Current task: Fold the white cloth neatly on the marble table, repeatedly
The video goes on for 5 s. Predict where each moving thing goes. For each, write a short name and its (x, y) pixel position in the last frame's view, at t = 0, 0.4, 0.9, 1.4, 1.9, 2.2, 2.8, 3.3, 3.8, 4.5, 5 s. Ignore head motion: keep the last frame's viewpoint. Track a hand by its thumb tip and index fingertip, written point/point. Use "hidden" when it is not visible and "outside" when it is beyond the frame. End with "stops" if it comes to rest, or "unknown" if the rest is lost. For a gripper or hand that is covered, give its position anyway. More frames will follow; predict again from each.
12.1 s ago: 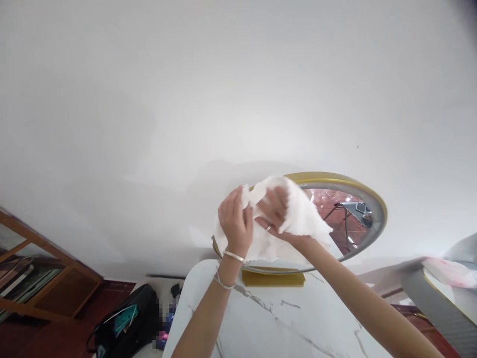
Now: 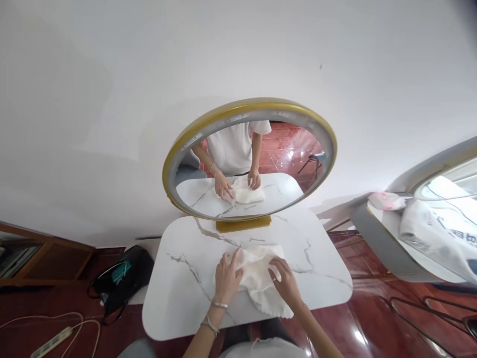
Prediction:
white cloth: (260, 278) (264, 280) (261, 283) (267, 285) (268, 287) (271, 288) (290, 273) (304, 257) (306, 255) (347, 269) (343, 282)
left hand: (236, 269)/(238, 250) (273, 253)/(273, 252) (276, 265)/(274, 260) (280, 257)/(282, 262) (284, 256)/(284, 260) (281, 257)/(278, 255) (254, 260)/(258, 261) (253, 251)/(253, 254) (256, 244)/(250, 249) (292, 252)/(292, 257) (288, 248)/(284, 250)
right hand: (271, 269)/(268, 264) (281, 267)/(279, 267) (283, 270)/(279, 271) (286, 262)/(284, 262) (287, 258)/(287, 260) (291, 256)/(289, 258) (317, 237)/(313, 238) (338, 229)/(333, 227) (347, 227)/(342, 226) (420, 255)/(409, 252) (384, 239)/(382, 238)

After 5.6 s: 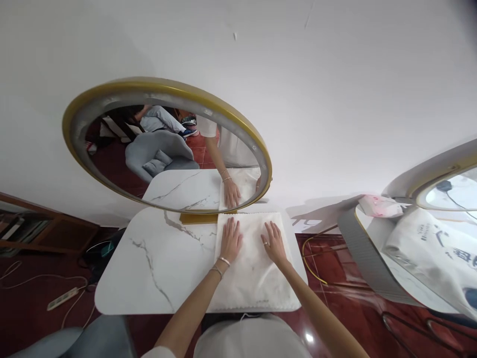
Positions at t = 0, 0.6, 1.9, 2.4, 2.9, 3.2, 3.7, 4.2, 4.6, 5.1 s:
white cloth: (254, 262) (252, 240) (267, 262) (264, 270) (255, 240) (246, 248) (244, 273) (263, 264) (241, 260) (229, 257)
left hand: (240, 236)/(239, 222) (244, 211)/(240, 208) (264, 244)/(265, 228) (259, 272)/(258, 252) (246, 225)/(241, 212) (234, 235)/(228, 221) (245, 277)/(242, 256) (263, 265)/(265, 247) (229, 240)/(225, 231) (215, 228)/(217, 222)
right hand: (262, 237)/(264, 224) (255, 215)/(255, 205) (277, 256)/(278, 238) (274, 269)/(274, 251) (263, 237)/(263, 222) (250, 248)/(250, 232) (245, 303)/(244, 274) (261, 282)/(264, 260) (251, 242)/(258, 229) (239, 236)/(242, 222)

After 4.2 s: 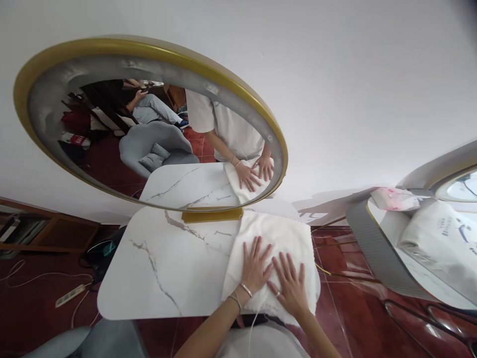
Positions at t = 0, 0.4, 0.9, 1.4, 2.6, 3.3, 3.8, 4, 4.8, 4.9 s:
white cloth: (272, 263) (248, 259) (236, 256) (210, 263) (180, 278) (202, 273) (168, 281) (193, 275) (205, 278) (196, 278)
left hand: (272, 263)/(273, 245) (235, 238)/(230, 229) (219, 226)/(221, 220) (203, 236)/(199, 221) (176, 248)/(178, 234) (201, 253)/(204, 237) (166, 301)/(168, 280) (190, 304)/(191, 280) (196, 263)/(196, 248) (185, 266)/(186, 250)
right hand: (270, 280)/(273, 259) (258, 239)/(265, 226) (245, 234)/(248, 219) (210, 240)/(210, 223) (190, 258)/(187, 243) (211, 242)/(217, 228) (168, 310)/(169, 284) (196, 303)/(196, 281) (218, 251)/(226, 235) (209, 253)/(216, 239)

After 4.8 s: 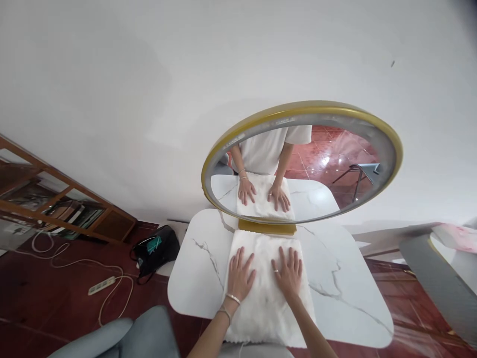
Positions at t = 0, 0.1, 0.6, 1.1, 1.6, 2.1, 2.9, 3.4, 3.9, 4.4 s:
white cloth: (265, 286) (256, 285) (227, 267) (222, 247) (207, 260) (213, 255) (208, 280) (237, 267) (209, 271) (247, 271)
left hand: (254, 270)/(254, 254) (243, 270)/(245, 255) (213, 228)/(218, 226) (221, 216)/(223, 209) (195, 233)/(198, 222) (211, 234)/(215, 222) (196, 287)/(197, 269) (230, 258)/(234, 243) (200, 263)/(205, 249) (237, 261)/(239, 246)
right hand: (275, 262)/(282, 247) (266, 262)/(271, 249) (240, 242)/(234, 229) (235, 220)/(236, 216) (202, 235)/(204, 222) (216, 236)/(219, 223) (196, 303)/(198, 276) (234, 264)/(240, 246) (205, 269)/(208, 251) (244, 267)/(243, 251)

